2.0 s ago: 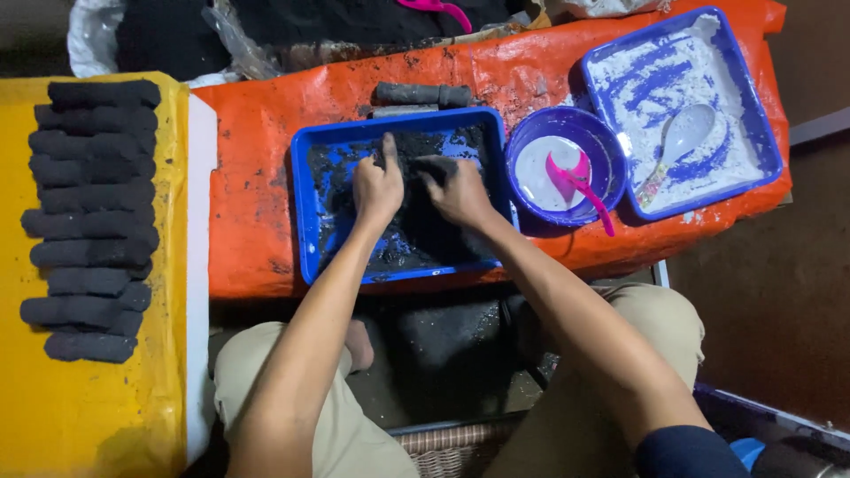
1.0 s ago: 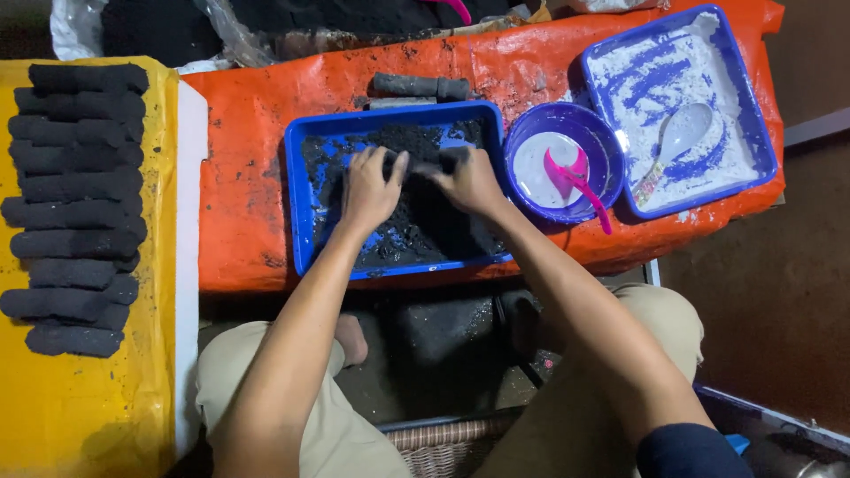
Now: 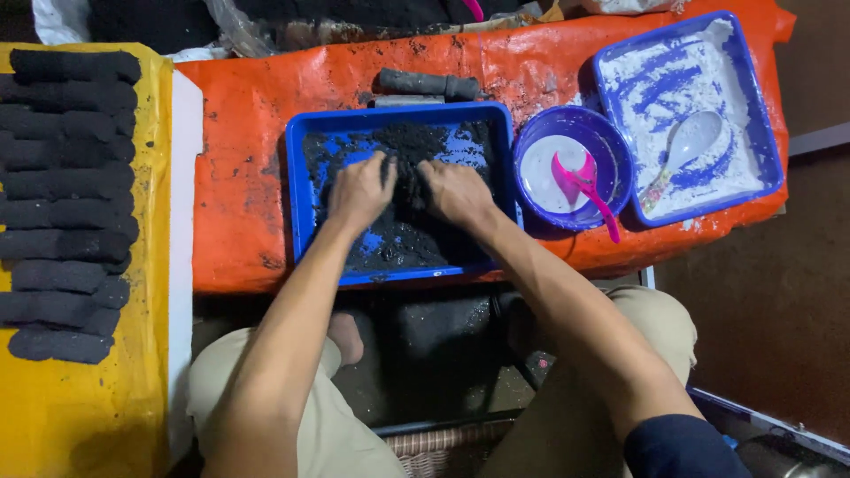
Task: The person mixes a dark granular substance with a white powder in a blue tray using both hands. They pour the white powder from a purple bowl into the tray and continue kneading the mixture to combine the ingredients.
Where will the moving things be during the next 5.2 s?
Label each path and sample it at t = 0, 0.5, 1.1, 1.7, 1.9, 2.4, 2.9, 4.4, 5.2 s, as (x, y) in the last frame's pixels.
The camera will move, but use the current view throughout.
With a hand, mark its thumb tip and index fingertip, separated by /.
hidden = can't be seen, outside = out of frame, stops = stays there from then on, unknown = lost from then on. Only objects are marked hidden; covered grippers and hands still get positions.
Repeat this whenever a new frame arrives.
left hand: (399, 170)/(391, 167) (382, 197)/(348, 168) (413, 175)/(402, 177) (390, 166)/(395, 140) (401, 174)/(409, 157) (413, 169)/(409, 172) (406, 158)/(406, 168) (393, 175)/(399, 159) (413, 189)/(388, 151)
right hand: (430, 188)/(422, 170) (426, 258)/(430, 162) (421, 201)/(414, 173) (393, 245)/(393, 177) (404, 203)/(401, 182) (433, 199)/(428, 170) (431, 197)/(431, 166) (452, 180)/(441, 156) (391, 225)/(388, 142)

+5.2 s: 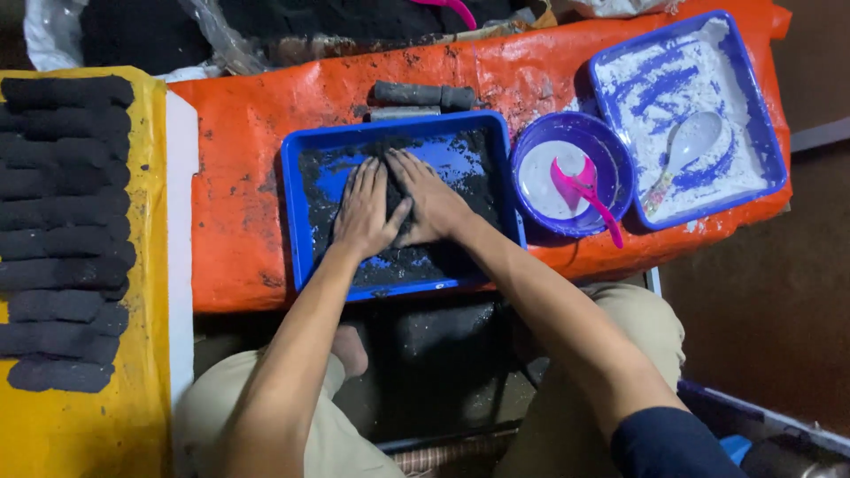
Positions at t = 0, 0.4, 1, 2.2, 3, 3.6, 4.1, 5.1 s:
black charcoal mixture: (400, 210) (402, 219) (413, 210) (415, 218) (409, 216) (404, 213) (410, 214) (411, 210)
left hand: (411, 204)/(385, 167) (403, 195)/(392, 197) (394, 188)/(397, 156) (398, 191)/(398, 191) (403, 183)/(387, 205) (389, 185)/(387, 191) (409, 208)/(404, 178) (396, 186)/(398, 151)
right hand: (390, 242)/(385, 157) (409, 216)/(406, 192) (431, 194)/(428, 168) (436, 194)/(435, 167) (444, 185)/(431, 166) (443, 182)/(430, 164) (425, 202)/(422, 175) (442, 193)/(433, 162)

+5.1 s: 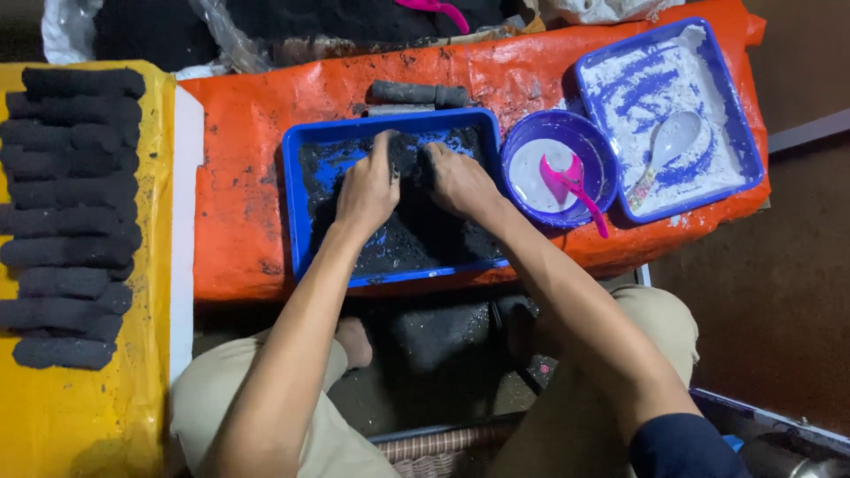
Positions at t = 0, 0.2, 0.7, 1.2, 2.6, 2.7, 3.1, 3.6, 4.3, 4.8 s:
left hand: (393, 171)/(395, 137) (400, 162)/(390, 160) (393, 179)/(384, 150) (377, 165)/(362, 179) (406, 223)/(355, 167) (400, 259)/(355, 178) (419, 208)/(385, 146) (414, 192)/(403, 181) (401, 178)/(402, 157) (396, 174)/(391, 148)
right hand: (437, 182)/(428, 154) (443, 181)/(434, 159) (433, 175)/(433, 143) (428, 164)/(436, 152) (418, 194)/(419, 148) (445, 235)/(450, 149) (430, 221)/(429, 148) (409, 224)/(405, 175) (447, 190)/(426, 140) (432, 173)/(426, 134)

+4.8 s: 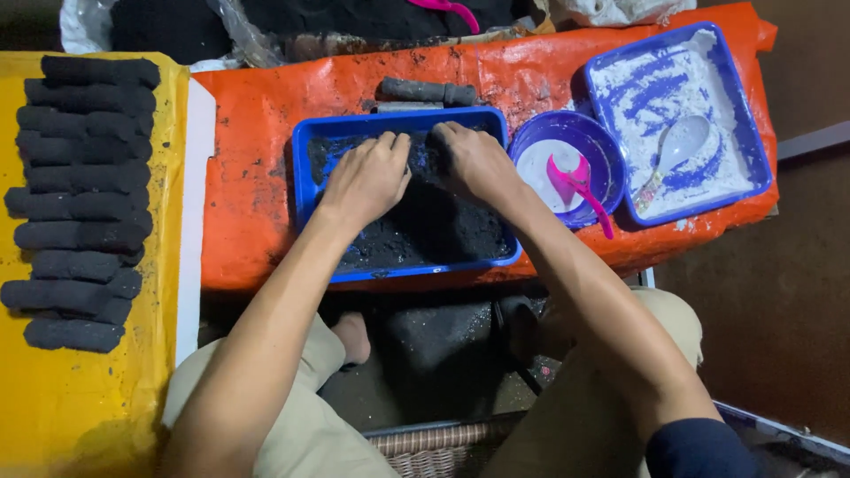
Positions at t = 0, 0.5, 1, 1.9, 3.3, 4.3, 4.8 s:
black charcoal mixture: (416, 197) (418, 199) (416, 201) (409, 194) (415, 191) stops
left hand: (404, 173)/(401, 148) (400, 170)/(399, 158) (380, 184)/(385, 157) (411, 185)/(391, 152) (401, 159)/(394, 140) (376, 140)/(387, 108) (387, 155)/(380, 162)
right hand: (440, 173)/(435, 135) (453, 163)/(447, 149) (449, 158)/(437, 128) (437, 198)/(439, 155) (441, 173)/(427, 137) (435, 132)/(428, 104) (426, 152)/(428, 143)

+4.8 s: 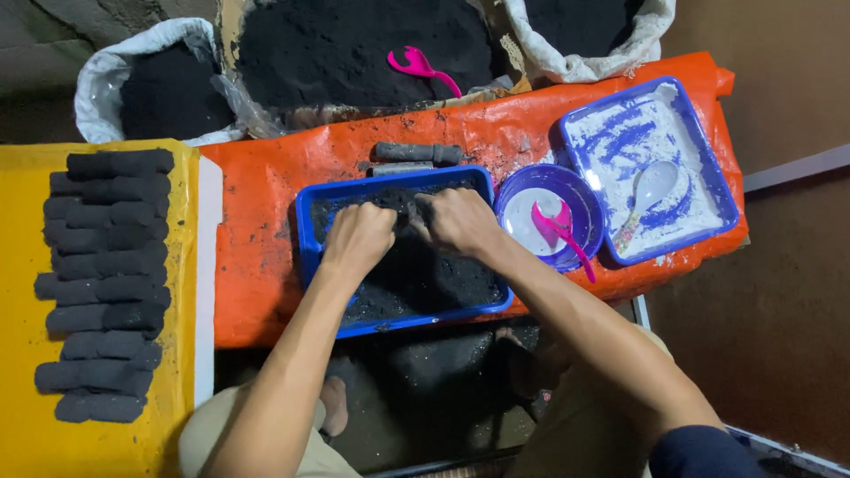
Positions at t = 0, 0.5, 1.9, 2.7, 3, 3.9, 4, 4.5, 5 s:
left hand: (385, 223)/(380, 228) (381, 228)/(390, 212) (393, 234)/(390, 238) (405, 265)/(402, 214) (388, 245)/(393, 227) (391, 237)/(391, 227) (392, 239)/(392, 229) (378, 244)/(385, 212) (392, 228)/(381, 231)
right hand: (421, 221)/(422, 211) (436, 205)/(429, 187) (443, 232)/(432, 208) (416, 278)/(406, 219) (430, 240)/(418, 219) (427, 240)/(418, 218) (436, 233)/(418, 209) (431, 232)/(428, 217) (448, 228)/(427, 208)

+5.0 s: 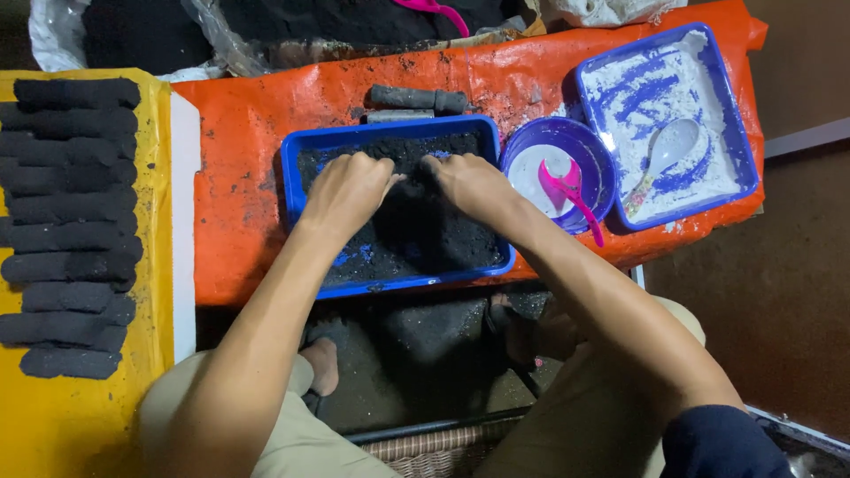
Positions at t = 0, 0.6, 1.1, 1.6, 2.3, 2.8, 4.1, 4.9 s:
left hand: (389, 178)/(377, 182) (382, 191)/(371, 186) (397, 180)/(383, 169) (409, 173)/(399, 170) (394, 179)/(374, 180) (388, 214)/(375, 196) (422, 230)/(400, 198) (393, 210)/(402, 192)
right hand: (451, 182)/(428, 159) (430, 182)/(423, 161) (432, 195)/(440, 181) (443, 186)/(452, 183) (410, 218)/(416, 157) (420, 212)/(412, 195) (420, 249)/(403, 187) (437, 210)/(421, 175)

